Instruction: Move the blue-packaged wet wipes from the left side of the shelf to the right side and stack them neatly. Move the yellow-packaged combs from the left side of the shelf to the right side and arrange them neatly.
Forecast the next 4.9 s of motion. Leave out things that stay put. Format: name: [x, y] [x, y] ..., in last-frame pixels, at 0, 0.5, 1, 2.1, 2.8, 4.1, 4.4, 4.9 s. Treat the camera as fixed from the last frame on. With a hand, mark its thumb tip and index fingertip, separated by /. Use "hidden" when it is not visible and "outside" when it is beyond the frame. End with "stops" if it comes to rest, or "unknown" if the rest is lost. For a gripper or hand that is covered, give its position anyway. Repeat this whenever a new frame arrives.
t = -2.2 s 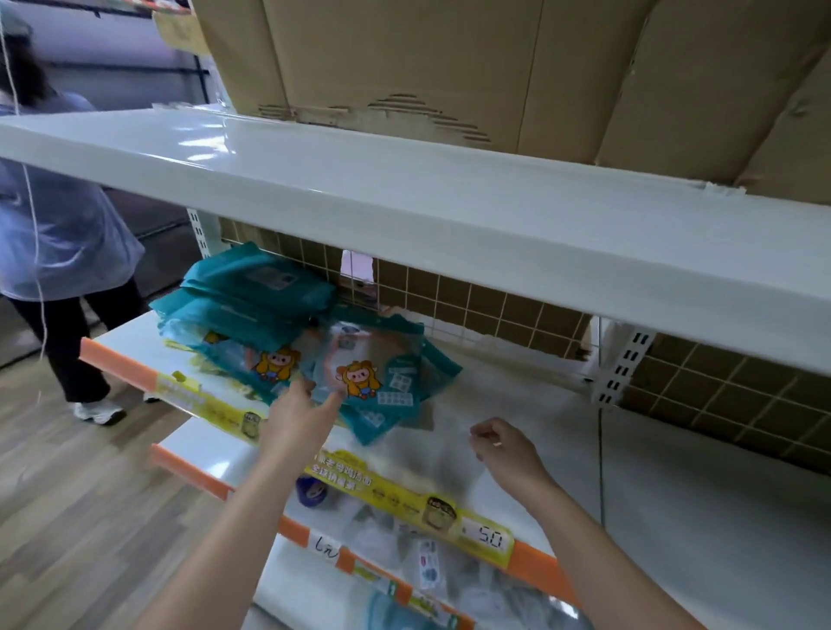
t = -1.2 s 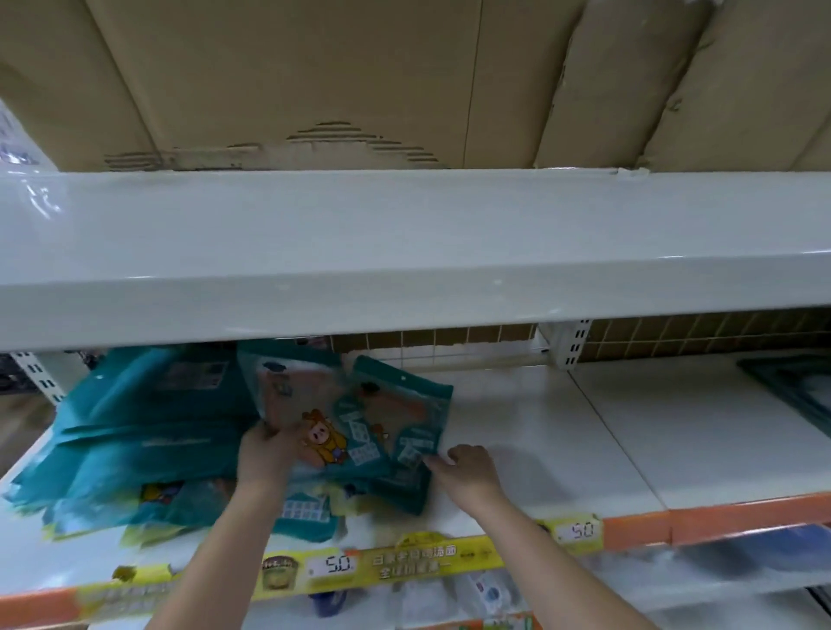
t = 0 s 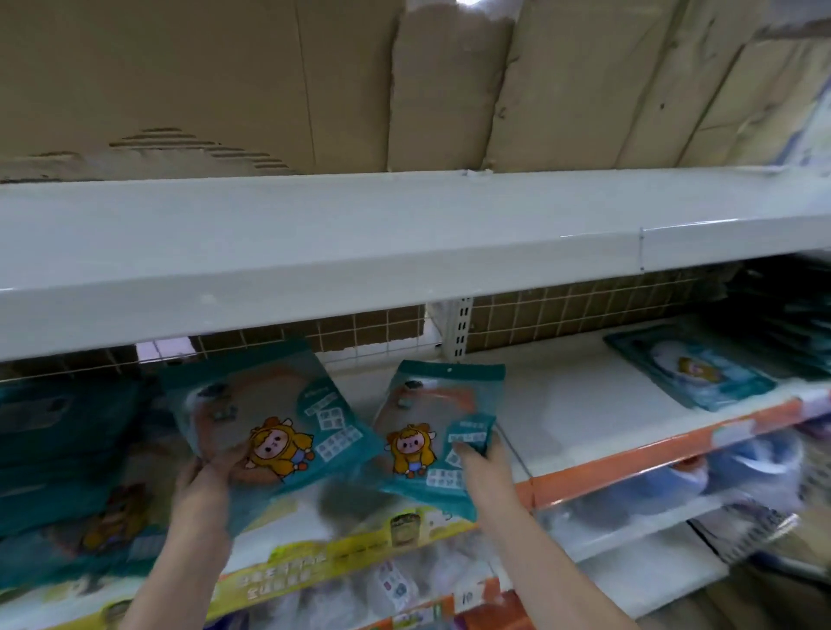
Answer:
teal cartoon pack with orange ring: [266, 426] [452, 439] [536, 408] [662, 352] stops
teal cartoon pack with orange ring: [435, 435] [602, 432] [705, 401] [706, 361] [735, 349] hidden hidden hidden
left hand: [244, 443]/[228, 440] [446, 463]/[445, 465] [527, 413]/[519, 414] [665, 356]/[673, 364] [644, 381]/[632, 385] [258, 563]/[262, 551] [192, 585]/[197, 572] [21, 568]/[11, 564]
right hand: [455, 445]/[461, 431] [647, 439]/[647, 427] [754, 405]/[755, 405] [738, 361]/[723, 359] [757, 351]/[752, 351] [443, 457]/[447, 463] [390, 451]/[395, 460] [281, 452]/[281, 459]

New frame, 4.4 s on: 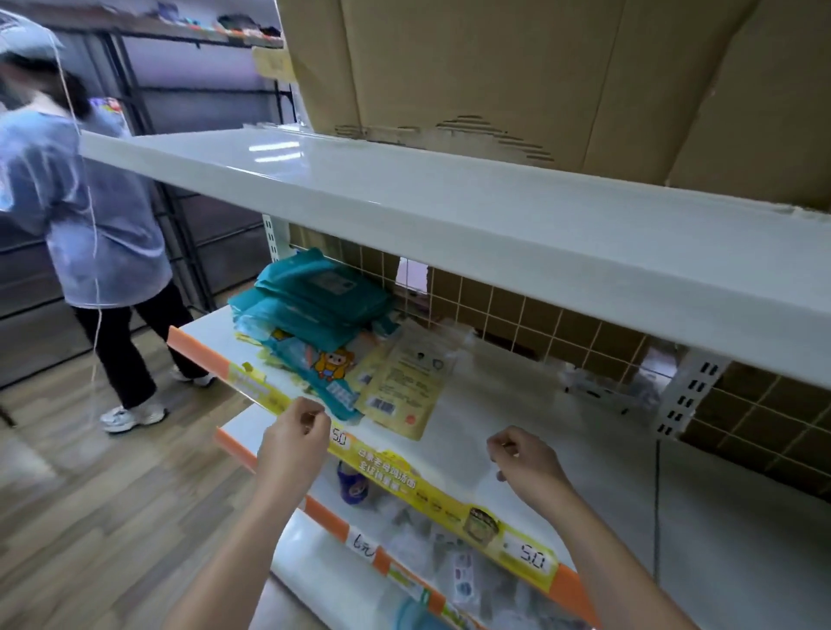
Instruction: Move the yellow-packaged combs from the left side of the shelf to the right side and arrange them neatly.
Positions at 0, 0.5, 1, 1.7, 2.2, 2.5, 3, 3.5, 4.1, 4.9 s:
teal cartoon pack with white disc: [322, 286] [322, 286] [322, 286] [313, 292] [375, 318] [400, 342] [411, 354] [413, 380] [488, 433] outside
teal cartoon pack with orange-eared disc: hidden hidden hidden hidden [320, 299] [324, 301] [327, 300] [326, 309] [377, 366] [643, 551]
left hand: [319, 411]/[326, 408] [276, 347]/[276, 344] [234, 305]/[240, 303] [267, 296]/[271, 286] [310, 319]/[326, 296] [310, 303]/[321, 303] [316, 304]/[330, 298] [306, 290]/[316, 296] [353, 349]/[356, 347] [593, 489]/[576, 494]
right hand: [491, 442]/[489, 452] [416, 383]/[414, 388] [320, 309]/[346, 296] [329, 309]/[331, 317] [412, 297]/[415, 299] [437, 336]/[438, 347] [436, 364]/[440, 375] [426, 402]/[428, 405] [518, 474]/[525, 467] outside

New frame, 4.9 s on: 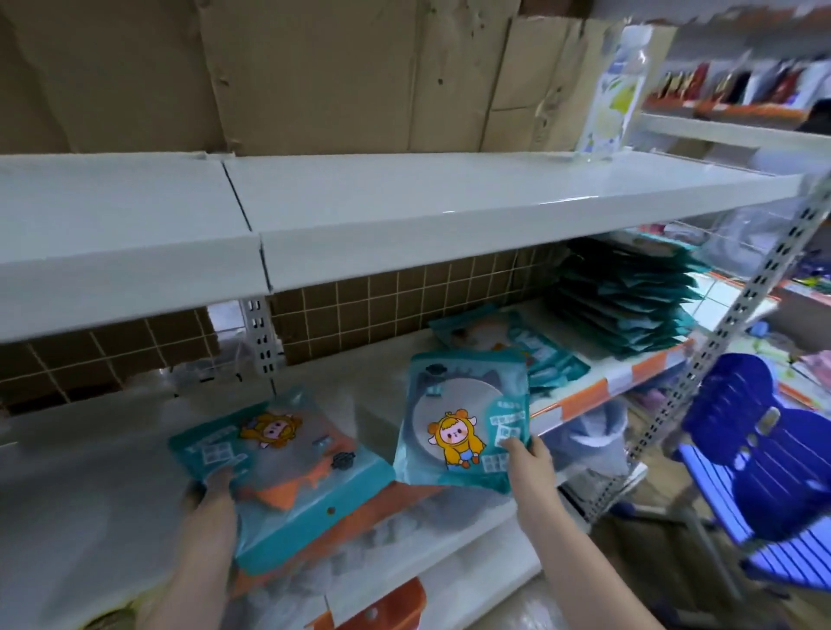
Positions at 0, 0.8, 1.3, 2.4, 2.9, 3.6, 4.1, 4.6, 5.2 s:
teal cartoon pack with white disc: [464, 420] [523, 332] [542, 324] hidden hidden hidden hidden hidden hidden
teal cartoon pack with orange-eared disc: [283, 474] [397, 418] [484, 320] [529, 319] [501, 327] stops
left hand: [224, 464]/[223, 477] [340, 393]/[341, 398] [467, 337]/[460, 327] [426, 388]/[432, 379] [157, 540]/[171, 525] outside outside outside outside
right hand: [507, 440]/[507, 430] [549, 344]/[568, 337] [552, 343]/[550, 338] [535, 333]/[533, 322] [381, 414]/[373, 415] [143, 514]/[136, 525] outside outside outside

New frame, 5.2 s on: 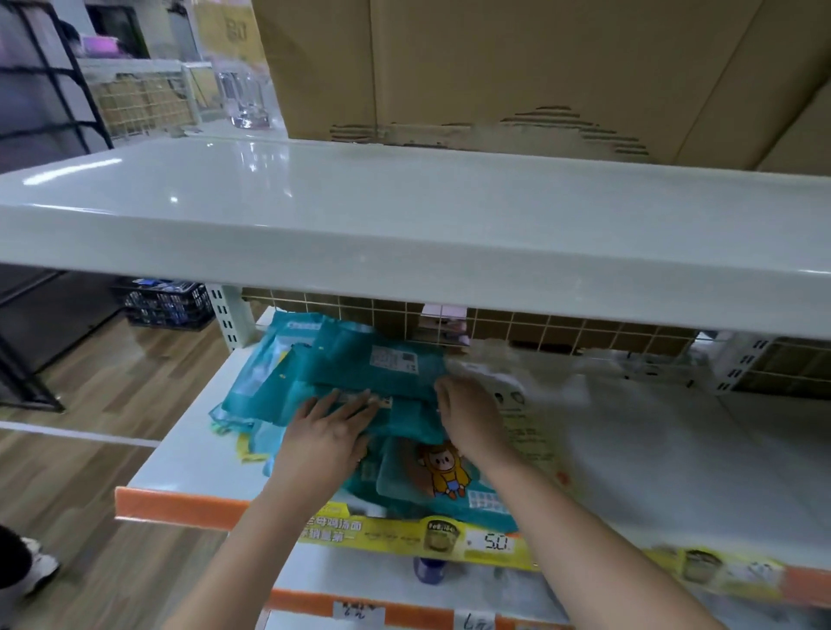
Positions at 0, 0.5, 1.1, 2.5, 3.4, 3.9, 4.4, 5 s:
teal cartoon pack with white disc: [383, 368] [378, 366] [488, 363] outside outside outside outside hidden
teal cartoon pack with yellow-eared disc: [357, 416] [350, 426] [337, 374] [647, 478] [753, 437] [818, 468] outside outside
left hand: [361, 448]/[366, 420] [357, 471]/[364, 463] [298, 370]/[305, 382] [747, 494]/[694, 468] outside outside outside outside
right hand: [434, 390]/[435, 393] [418, 393]/[414, 394] [570, 359]/[550, 369] outside outside outside outside outside

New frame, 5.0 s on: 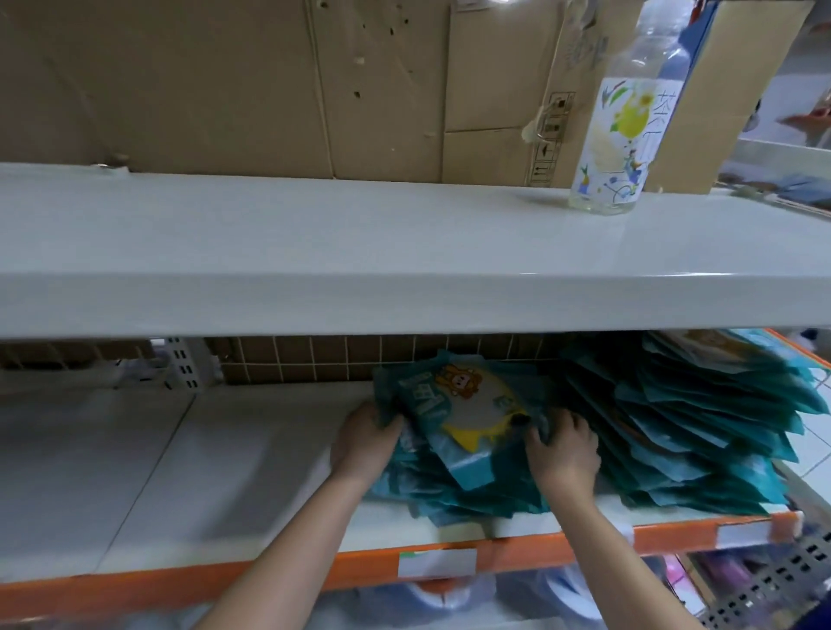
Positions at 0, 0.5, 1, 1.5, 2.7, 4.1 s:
teal cartoon pack with yellow-eared disc: [467, 416] [485, 398] stops
yellow comb packet: outside outside outside outside outside [41, 450]
yellow comb packet: outside outside outside outside outside [224, 469]
left hand: [405, 409]/[395, 419] [89, 487]/[96, 485] outside outside outside outside
right hand: [533, 425]/[553, 414] [337, 438]/[331, 429] outside outside outside [237, 497]/[274, 487]

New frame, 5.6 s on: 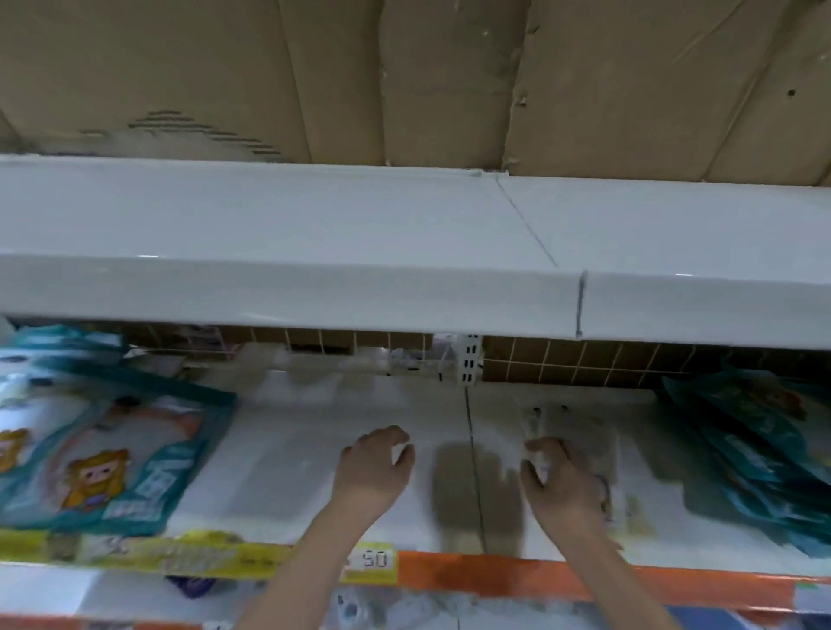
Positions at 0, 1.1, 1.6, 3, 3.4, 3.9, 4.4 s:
teal cartoon pack with orange ring: [130, 455] [146, 450] [164, 447] [667, 521] [815, 477] [808, 431] [826, 465]
teal cartoon pack with yellow ring: [32, 429] [43, 432] [56, 446] [433, 447] [520, 437] [627, 424] [731, 412]
left hand: [410, 438]/[409, 432] outside outside [417, 452]/[410, 458] unknown
right hand: [524, 466]/[524, 452] [82, 473]/[168, 447] [136, 456]/[153, 437] [752, 585]/[764, 562] outside outside outside

